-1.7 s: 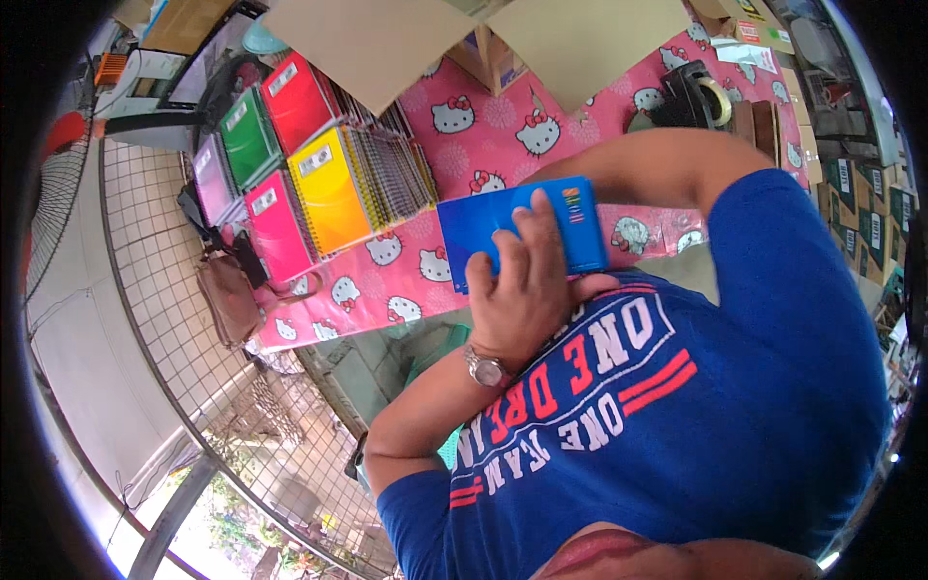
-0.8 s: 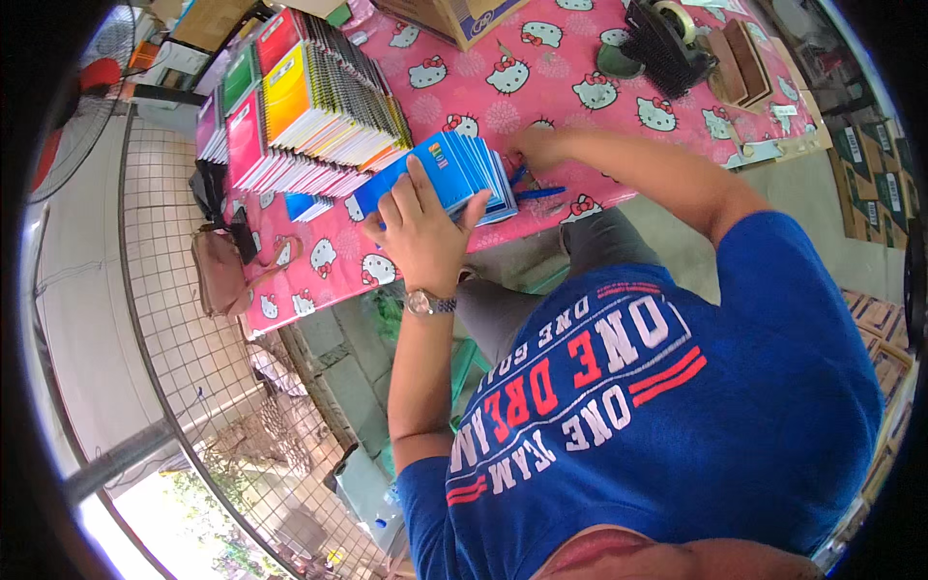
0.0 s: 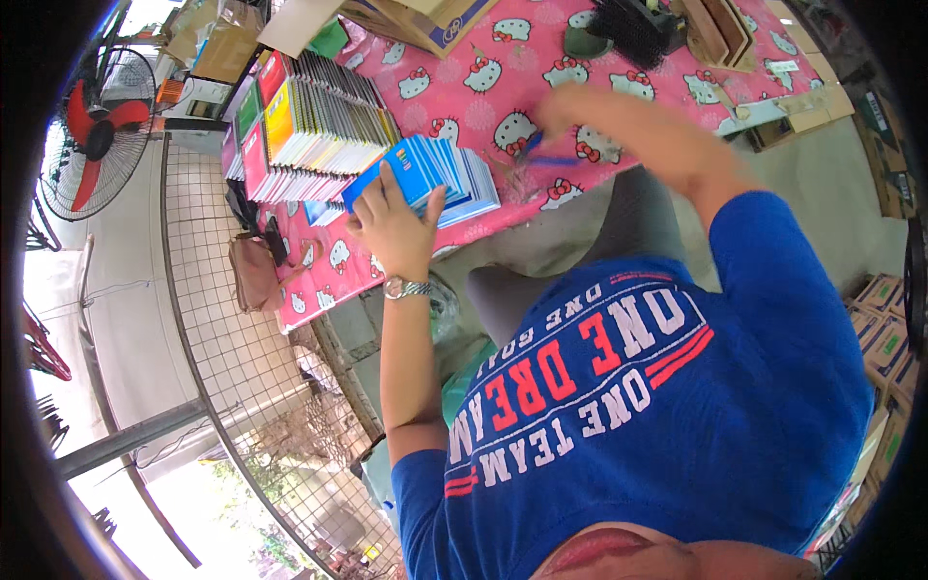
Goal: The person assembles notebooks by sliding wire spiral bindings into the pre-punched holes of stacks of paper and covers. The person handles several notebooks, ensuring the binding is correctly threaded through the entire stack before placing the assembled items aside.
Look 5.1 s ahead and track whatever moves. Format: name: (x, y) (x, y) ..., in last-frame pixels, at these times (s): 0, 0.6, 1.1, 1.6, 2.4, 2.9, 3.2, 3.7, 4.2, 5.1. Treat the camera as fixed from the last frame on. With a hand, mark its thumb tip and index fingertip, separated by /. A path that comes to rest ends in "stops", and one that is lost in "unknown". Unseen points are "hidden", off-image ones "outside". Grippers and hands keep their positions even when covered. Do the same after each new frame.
stack of unbound blue notebooks: (425, 180) (433, 184) (440, 188) (426, 179) (426, 179) (427, 177) (433, 180) (444, 186) (450, 186) (453, 181)
black wire spiral coil: hidden hidden hidden hidden hidden (627, 26) (518, 64) (425, 151) (426, 143) (445, 94)
blue-handled pliers: (544, 151) (588, 94) stops
left hand: (440, 184)/(379, 162) (412, 180)/(396, 161) (426, 196)/(409, 173) (379, 152)/(364, 134) (408, 215)/(417, 201) (445, 201)/(430, 181) (445, 206)/(439, 186) (450, 211)/(445, 188) stops
right hand: (550, 150)/(564, 134) (554, 293)/(562, 291) (556, 288)/(563, 289) (545, 261)/(549, 263) (619, 45)/(618, 40) (625, 36)/(621, 27) (494, 78)/(486, 64) (424, 162)/(415, 144) (423, 155)/(415, 139) (443, 100)/(421, 101)

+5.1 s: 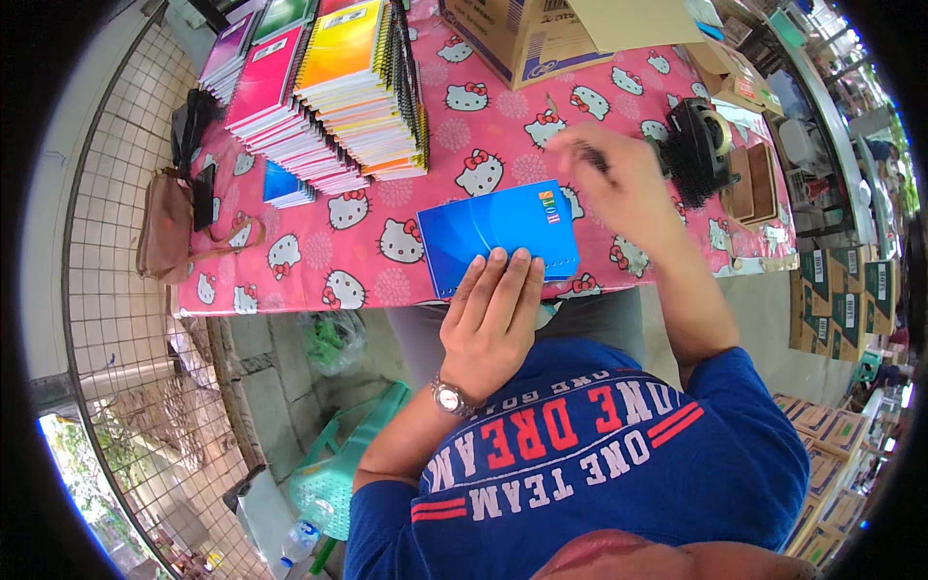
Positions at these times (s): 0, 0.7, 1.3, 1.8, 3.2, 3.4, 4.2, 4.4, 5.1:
stack of unbound blue notebooks: (497, 239) (520, 248) stops
blue notebook: (497, 233) (506, 229) (511, 229) (506, 225) (498, 210) (494, 196) (513, 204) (520, 211) (519, 216)
black wire spiral coil: (592, 158) (605, 277) (600, 277) (625, 283) (624, 208) (608, 187) (626, 212) (648, 223) (667, 251)
left hand: (524, 291)/(534, 264) (492, 237)/(488, 221) (500, 208)/(475, 204) (485, 200)/(475, 195) (494, 237)/(504, 207) (515, 210)/(508, 193) (555, 215)/(542, 193) (582, 225)/(591, 192) (585, 239)/(586, 218)
right hand: (580, 162)/(557, 146) (560, 279)/(551, 254) (565, 266)/(549, 255) (585, 262)/(579, 252) (627, 215)/(606, 186) (611, 191)/(596, 165) (618, 234)/(601, 195) (632, 226)/(624, 188) (618, 146)/(643, 143)

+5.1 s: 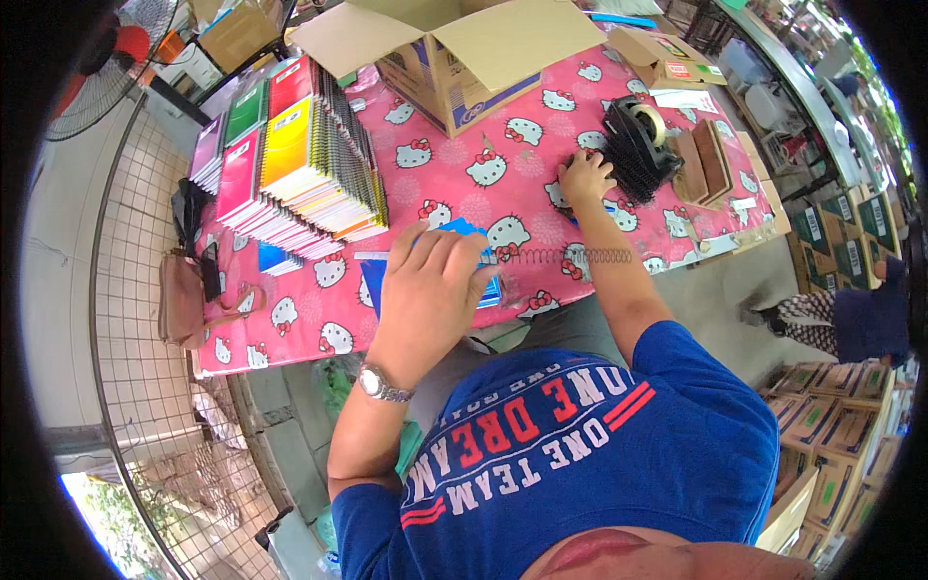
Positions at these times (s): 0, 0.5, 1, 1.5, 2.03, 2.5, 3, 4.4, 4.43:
blue notebook: (429, 258) (421, 266) (423, 270) (426, 275) (444, 273) (447, 270) (453, 264) (414, 218) (418, 218)
black wire spiral coil: (563, 257) (555, 256) (513, 251) (496, 256) (492, 258) (471, 262) (471, 246) (407, 208) (412, 207)
blue-handled pliers: (562, 226) (562, 226) (562, 226) (562, 226) (562, 226) hidden hidden (418, 276) (419, 274)
dark green rubber pad: (583, 165) (487, 226) (501, 214) (464, 235) (453, 228) (445, 234) (443, 194) (487, 202) (487, 202)
left hand: (483, 265)/(476, 247) (461, 271)/(436, 249) (423, 268)/(399, 251) (421, 273)/(405, 260) (435, 275)/(420, 257) (438, 274)/(418, 251) (427, 268)/(408, 249) (394, 252)/(379, 250) (394, 252)/(379, 249)
right hand: (557, 165)/(582, 155) (524, 242)/(471, 229) (496, 240)/(450, 230) (497, 239)/(443, 240) (471, 255)/(429, 236) (500, 244)/(438, 242) (454, 194)/(440, 186) (414, 291)/(406, 258) (413, 292)/(405, 259)

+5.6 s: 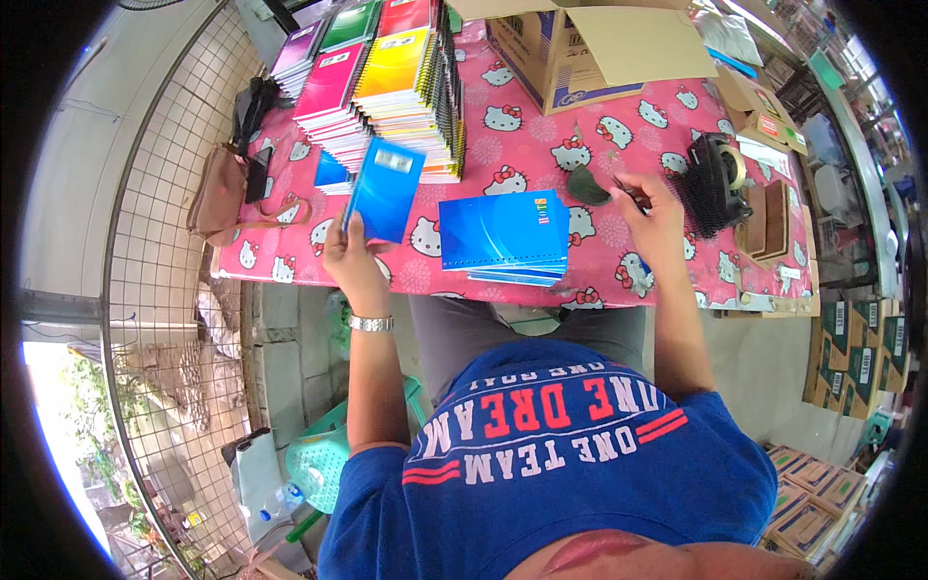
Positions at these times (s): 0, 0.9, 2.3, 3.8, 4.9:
blue notebook: (384, 190) (392, 248) stops
blue notebook: (502, 229) (490, 231) (489, 220) (503, 231) (522, 227)
black wire spiral coil: (355, 184) (418, 249) stops
black wire spiral coil: hidden (686, 185) (605, 224) (610, 247) (569, 220)
blue-handled pliers: (637, 200) (624, 261) stops
dark green rubber pad: (586, 187) (586, 187) (586, 187) (578, 196) (549, 188)
left hand: (355, 213)/(359, 208) (513, 277)/(525, 255) (547, 226)/(552, 202) (535, 241)/(516, 213) (501, 218)/(487, 195)
right hand: (616, 193)/(623, 176) (686, 193)/(685, 180) (593, 232)/(582, 192) (588, 225)/(547, 193) (618, 191)/(549, 161)

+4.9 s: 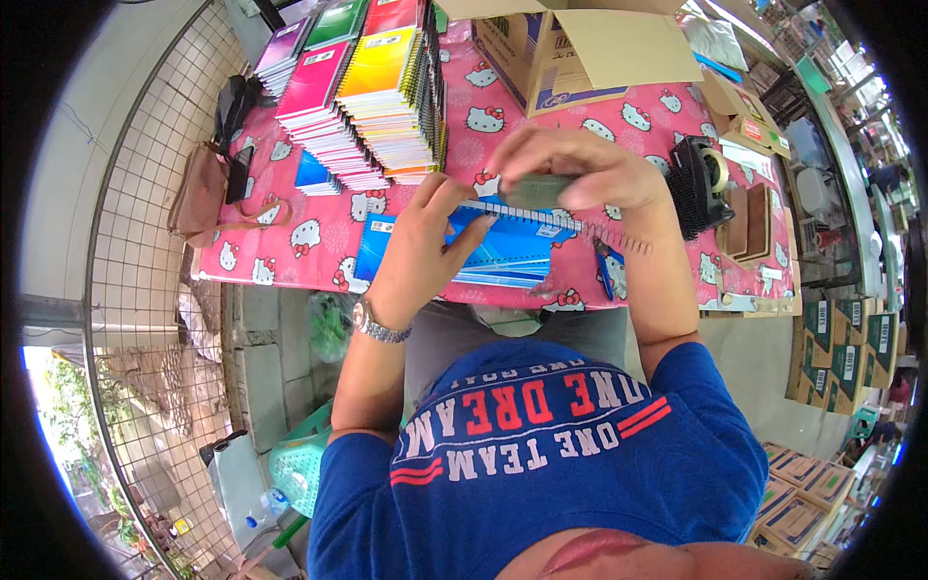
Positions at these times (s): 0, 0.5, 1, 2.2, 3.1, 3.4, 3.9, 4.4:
blue notebook: (508, 229) (507, 228) (509, 194) (496, 176) (472, 173) (327, 210) (384, 251) (381, 254)
black wire spiral coil: (558, 223) (540, 218) (507, 170) (491, 158) (479, 158) (342, 207) (404, 254) (402, 255)
blue-handled pliers: (608, 264) (608, 264) (608, 264) (491, 243) (486, 279) (608, 213) (600, 264) (600, 264)
dark green rubber pad: (538, 191) (519, 190) hidden (576, 196) stops
left hand: (487, 220)/(474, 197) (486, 222)/(470, 191) (472, 195)/(462, 180) (461, 193)/(445, 197) (431, 213)/(424, 188) (320, 218)/(320, 195) (383, 255)/(372, 229) (381, 259)/(370, 234)
right hand: (607, 195)/(540, 165) (539, 210)/(484, 181) (560, 185)/(568, 161) (500, 259)/(495, 209) (483, 283)/(463, 244) (595, 223)/(602, 195) (662, 210)/(670, 197) (686, 196)/(686, 184)

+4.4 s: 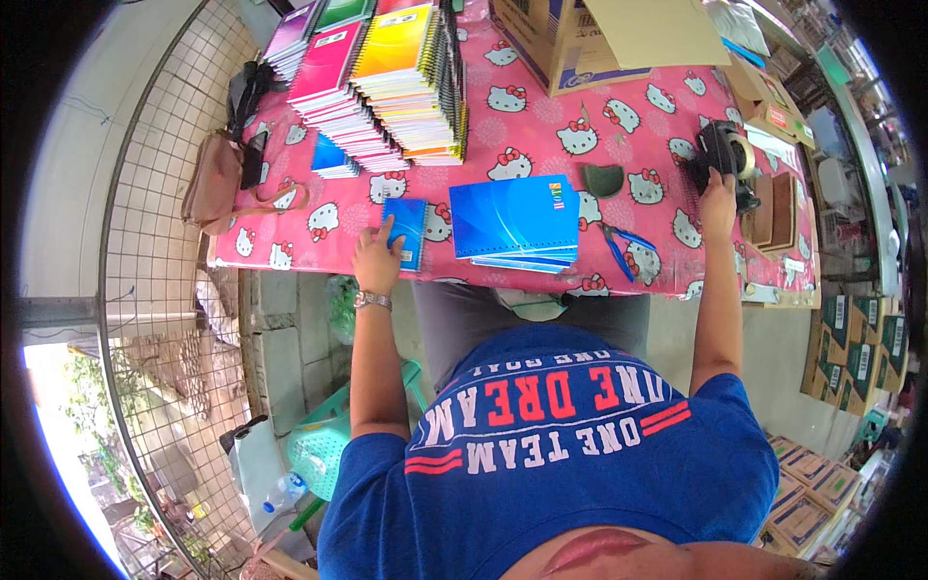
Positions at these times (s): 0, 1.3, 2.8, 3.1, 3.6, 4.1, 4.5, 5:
blue notebook: (512, 216) (506, 219) (493, 217) (494, 215) (505, 223) (509, 224) (513, 224) (532, 225)
black wire spiral coil: (423, 236) (417, 198) hidden hidden hidden hidden hidden hidden
black wire spiral coil: (708, 173) (604, 203) (599, 221) (623, 229) (633, 256) (622, 241) (606, 234) (614, 226)
dark green rubber pad: (602, 180) (602, 180) (602, 180) (601, 175) (600, 211) (593, 194) (570, 189) (576, 184)
left hand: (402, 240)/(391, 215) (524, 253)/(540, 231) (559, 227)/(561, 202) (561, 235)/(559, 212) (549, 238)/(528, 207) (525, 228)/(517, 199) (494, 217)/(485, 190) (522, 220)/(514, 197)
right hand: (712, 183)/(712, 171) (606, 215)/(596, 186) (600, 230)/(579, 179) (589, 169)/(602, 160) (632, 250)/(573, 204) (623, 241)/(565, 205) (600, 232)/(542, 195) (598, 225)/(543, 185)

